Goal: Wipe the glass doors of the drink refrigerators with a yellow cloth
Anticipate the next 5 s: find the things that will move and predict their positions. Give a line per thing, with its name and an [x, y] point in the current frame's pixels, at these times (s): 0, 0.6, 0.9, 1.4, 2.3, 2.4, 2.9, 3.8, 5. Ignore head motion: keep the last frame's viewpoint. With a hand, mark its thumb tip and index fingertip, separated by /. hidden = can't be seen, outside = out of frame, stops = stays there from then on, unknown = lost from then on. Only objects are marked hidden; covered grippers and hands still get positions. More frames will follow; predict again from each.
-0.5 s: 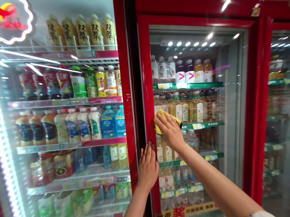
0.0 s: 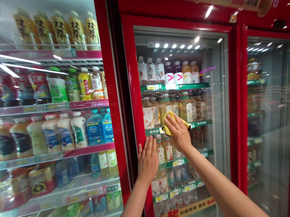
yellow cleaning cloth: [175, 124] [192, 124] [187, 120] [198, 125] [199, 125] [196, 127] [194, 125] [213, 129] [219, 118]
left hand: [154, 153]/[155, 140] [160, 147]/[163, 133] [170, 147]/[174, 134] [196, 139]/[202, 124] [209, 136]/[208, 119] [203, 136]/[204, 120] [203, 135]/[206, 119] [217, 138]/[225, 123] [222, 128]/[229, 114]
right hand: [174, 132]/[164, 120] [186, 133]/[183, 118] [185, 130]/[178, 117] [210, 126]/[204, 112] [230, 128]/[225, 121] [230, 129]/[225, 122] [227, 134]/[223, 121] [246, 132]/[247, 120] [241, 129]/[243, 117]

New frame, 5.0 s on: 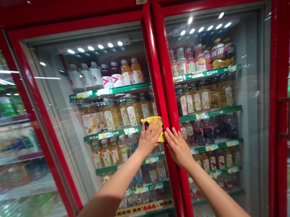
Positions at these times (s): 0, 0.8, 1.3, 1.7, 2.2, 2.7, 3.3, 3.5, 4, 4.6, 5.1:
yellow cleaning cloth: [153, 129] [147, 124] [145, 125] [138, 128] [137, 131] [119, 128] [91, 132] [101, 143] [94, 148] [75, 136] [61, 148]
left hand: [158, 139]/[162, 125] [157, 134]/[156, 118] [151, 136]/[152, 121] [146, 138]/[145, 122] [142, 143]/[143, 128] [129, 141]/[126, 123] [109, 142]/[100, 127] [111, 153]/[107, 136] [102, 159]/[102, 143] [90, 149]/[79, 132] [81, 158]/[68, 142]
right hand: [171, 143]/[164, 132] [170, 125]/[159, 117] [160, 123]/[150, 112] [159, 123]/[150, 114] [150, 129]/[140, 120] [140, 132]/[131, 122] [126, 139]/[118, 130] [121, 143]/[112, 134] [105, 145]/[96, 139] [98, 145]/[92, 140] [84, 149]/[79, 142]

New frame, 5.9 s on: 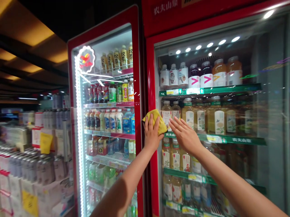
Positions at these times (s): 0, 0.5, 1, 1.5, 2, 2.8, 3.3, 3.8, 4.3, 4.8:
yellow cleaning cloth: [155, 123] [155, 123] [165, 115] [172, 105] [171, 107] [185, 108] [179, 113] [213, 124] [226, 98] [218, 117]
left hand: [162, 134]/[159, 117] [161, 133]/[161, 117] [170, 130]/[174, 112] [184, 119]/[181, 100] [186, 115]/[179, 101] [199, 119]/[195, 101] [192, 121]/[185, 107] [222, 142]/[229, 120] [239, 113]/[241, 92] [229, 134]/[234, 113]
right hand: [177, 132]/[167, 123] [183, 132]/[174, 122] [198, 129]/[188, 119] [212, 129]/[203, 118] [226, 132]/[216, 121] [237, 135]/[229, 123] [250, 137]/[238, 126] [268, 137]/[254, 126] [284, 140]/[268, 131] [289, 144]/[271, 133]

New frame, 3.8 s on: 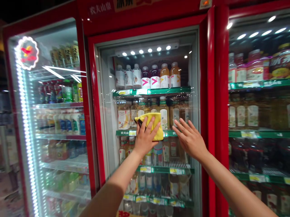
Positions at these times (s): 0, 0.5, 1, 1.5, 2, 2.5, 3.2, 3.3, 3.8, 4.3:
yellow cleaning cloth: [150, 126] [156, 103] [152, 120] [168, 119] [178, 112] [184, 104] [188, 113] [190, 119] [173, 103] [177, 100]
left hand: [158, 141]/[159, 123] [168, 116]/[166, 99] [162, 134]/[162, 116] [171, 133]/[180, 118] [182, 128]/[191, 110] [189, 121]/[198, 103] [193, 129]/[201, 113] [193, 132]/[202, 118] [183, 119]/[186, 100] [184, 116]/[189, 98]
right hand: [181, 135]/[172, 127] [191, 137]/[182, 130] [194, 140]/[183, 132] [197, 141]/[188, 135] [211, 137]/[199, 129] [216, 132]/[203, 123] [219, 128]/[205, 119] [219, 128]/[205, 120] [222, 128]/[207, 119] [209, 122]/[199, 112]

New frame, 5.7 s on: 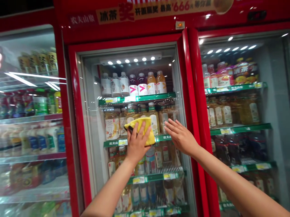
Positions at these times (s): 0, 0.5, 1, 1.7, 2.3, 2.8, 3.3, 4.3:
yellow cleaning cloth: [140, 131] [120, 127] [102, 129] [110, 141] [94, 142] [89, 152] [87, 146] [83, 116]
left hand: [150, 143]/[150, 126] [134, 138]/[130, 121] [119, 139]/[113, 123] [119, 153]/[117, 134] [102, 154]/[103, 136] [98, 164]/[95, 146] [98, 158]/[93, 139] [98, 128]/[90, 111]
right hand: [172, 134]/[162, 129] [162, 140]/[153, 134] [152, 145]/[143, 138] [140, 149]/[132, 144] [127, 154]/[119, 149] [115, 157]/[108, 153] [112, 154]/[106, 149] [117, 147]/[111, 141]

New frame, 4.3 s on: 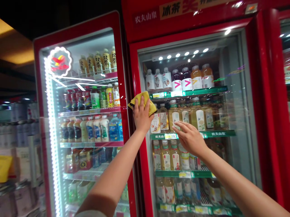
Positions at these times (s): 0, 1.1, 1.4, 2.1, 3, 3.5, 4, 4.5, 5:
yellow cleaning cloth: [142, 104] [157, 103] [164, 118] [174, 116] [191, 99] [200, 97] [220, 111] [229, 109] [234, 98]
left hand: [153, 116]/[150, 99] [168, 116]/[166, 99] [169, 131]/[175, 113] [180, 129]/[186, 112] [203, 114]/[204, 95] [212, 111]/[214, 92] [226, 126]/[237, 108] [235, 123]/[246, 104] [240, 113]/[251, 96]
right hand: [179, 134]/[171, 128] [199, 132]/[190, 128] [205, 133]/[194, 128] [224, 131]/[212, 125] [237, 130]/[225, 125] [252, 128]/[238, 124] [264, 130]/[251, 127] [279, 131]/[263, 126] [281, 123]/[262, 117]

